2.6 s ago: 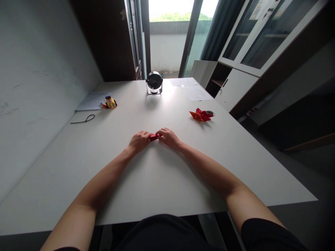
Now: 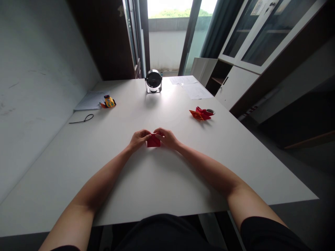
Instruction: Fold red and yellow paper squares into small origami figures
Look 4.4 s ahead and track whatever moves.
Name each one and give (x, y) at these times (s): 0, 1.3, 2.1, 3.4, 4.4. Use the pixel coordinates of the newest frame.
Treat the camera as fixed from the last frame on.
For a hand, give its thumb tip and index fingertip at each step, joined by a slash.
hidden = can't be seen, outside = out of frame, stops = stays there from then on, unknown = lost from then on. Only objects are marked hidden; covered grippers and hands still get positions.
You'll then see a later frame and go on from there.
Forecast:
red origami paper boat: (153, 141) (152, 136) (151, 138) (153, 132) (154, 138)

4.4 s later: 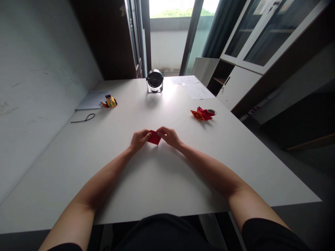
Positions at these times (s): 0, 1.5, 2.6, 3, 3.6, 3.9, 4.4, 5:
right hand: (159, 133)/(157, 133) (160, 130)/(161, 133) (157, 135)/(157, 136) (156, 137)/(158, 138) (158, 133)/(159, 135) (157, 134)/(159, 136) (159, 132)/(160, 135) (155, 139)/(158, 141)

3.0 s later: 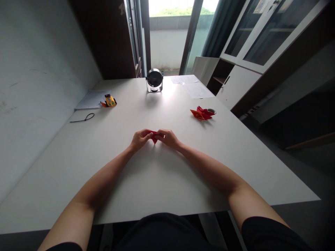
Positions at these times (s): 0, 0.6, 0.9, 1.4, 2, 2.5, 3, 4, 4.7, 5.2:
red origami paper boat: (155, 137) (156, 136) (156, 137) (154, 130) (154, 135) (152, 136) (152, 136) (153, 136) stops
right hand: (156, 137)/(158, 138) (158, 133)/(159, 135) (157, 133)/(159, 135) (159, 131)/(160, 134) (155, 139)/(158, 140) (156, 136)/(158, 140) (158, 132)/(162, 136) (160, 130)/(161, 134) (157, 134)/(156, 133) (159, 132)/(158, 134)

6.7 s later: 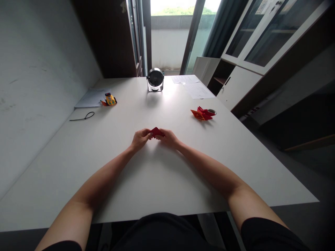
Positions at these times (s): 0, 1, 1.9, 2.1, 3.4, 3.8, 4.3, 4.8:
left hand: (153, 134)/(153, 134) (154, 136)/(155, 137) (154, 136)/(155, 136) (154, 135)/(154, 135) (151, 136)/(150, 137) (147, 130)/(147, 132) (142, 126)/(142, 127) (149, 131)/(149, 131)
right hand: (156, 137)/(156, 136) (160, 129)/(160, 134) (159, 130)/(160, 133) (157, 133)/(158, 136) (157, 135)/(158, 137) (161, 130)/(161, 131) (162, 133)/(162, 134) (157, 135)/(158, 135)

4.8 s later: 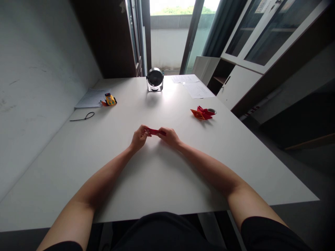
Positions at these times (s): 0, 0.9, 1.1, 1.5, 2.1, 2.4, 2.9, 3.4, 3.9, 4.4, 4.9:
red origami paper boat: (153, 132) (153, 135) (153, 133) (157, 130) (154, 128) (153, 129) (153, 130) (153, 128) (154, 129) (153, 128) (180, 115)
right hand: (157, 134)/(158, 135) (157, 134)/(160, 139) (157, 133)/(159, 136) (157, 134)/(154, 134) (161, 130)/(160, 131) (165, 126)/(165, 128) (162, 129)/(164, 131) (163, 130)/(164, 129) (163, 130)/(162, 130) (163, 130)/(162, 130) (184, 119)/(185, 119)

